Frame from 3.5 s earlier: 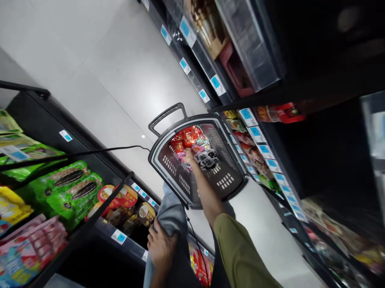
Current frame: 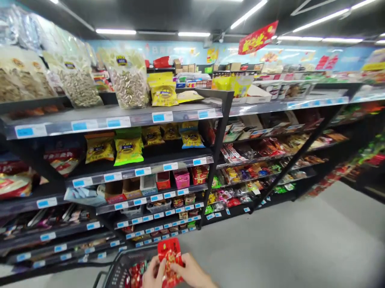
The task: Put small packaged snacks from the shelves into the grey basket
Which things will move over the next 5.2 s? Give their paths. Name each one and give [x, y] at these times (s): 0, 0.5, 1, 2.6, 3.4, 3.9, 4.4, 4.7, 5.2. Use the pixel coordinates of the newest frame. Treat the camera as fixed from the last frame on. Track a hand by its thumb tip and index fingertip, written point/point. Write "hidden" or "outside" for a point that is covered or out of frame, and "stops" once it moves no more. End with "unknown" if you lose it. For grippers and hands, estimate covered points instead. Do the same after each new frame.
red snack packet: [172, 268] [213, 261] [199, 249] [214, 248] [203, 237] [194, 223] [176, 182] [170, 179] [170, 182]

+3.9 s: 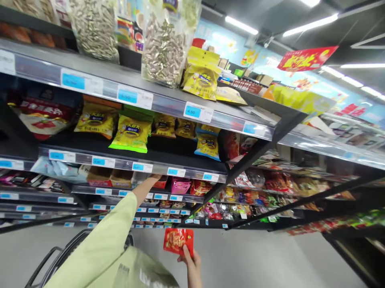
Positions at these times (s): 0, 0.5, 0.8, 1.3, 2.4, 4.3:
red snack packet: [179, 241] [174, 188] [168, 181] [166, 183] [163, 191] hidden
right hand: [185, 245]/[182, 251] [181, 200]/[181, 191] [172, 184]/[170, 180] [165, 183]/[163, 184] [153, 276]/[155, 279] [122, 270]/[122, 257]

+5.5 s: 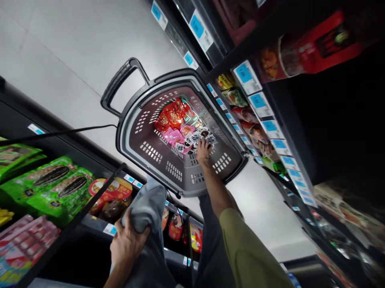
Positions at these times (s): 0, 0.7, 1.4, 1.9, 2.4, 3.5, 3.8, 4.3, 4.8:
small black-and-white snack packet: hidden hidden hidden [188, 172] outside hidden hidden hidden hidden
small clear-wrapped dark snack packet: hidden hidden hidden [193, 175] outside hidden hidden hidden hidden
right hand: [198, 152]/[199, 139] [202, 150]/[199, 147] [200, 161]/[198, 152] [185, 179]/[190, 170] outside/[180, 264] unknown

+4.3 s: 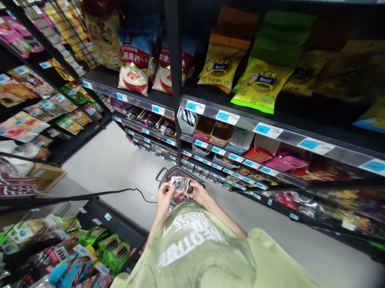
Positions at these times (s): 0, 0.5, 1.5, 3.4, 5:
left hand: [175, 185]/[172, 187] [175, 184]/[171, 181] [169, 183]/[177, 183] [180, 192]/[177, 181] unknown

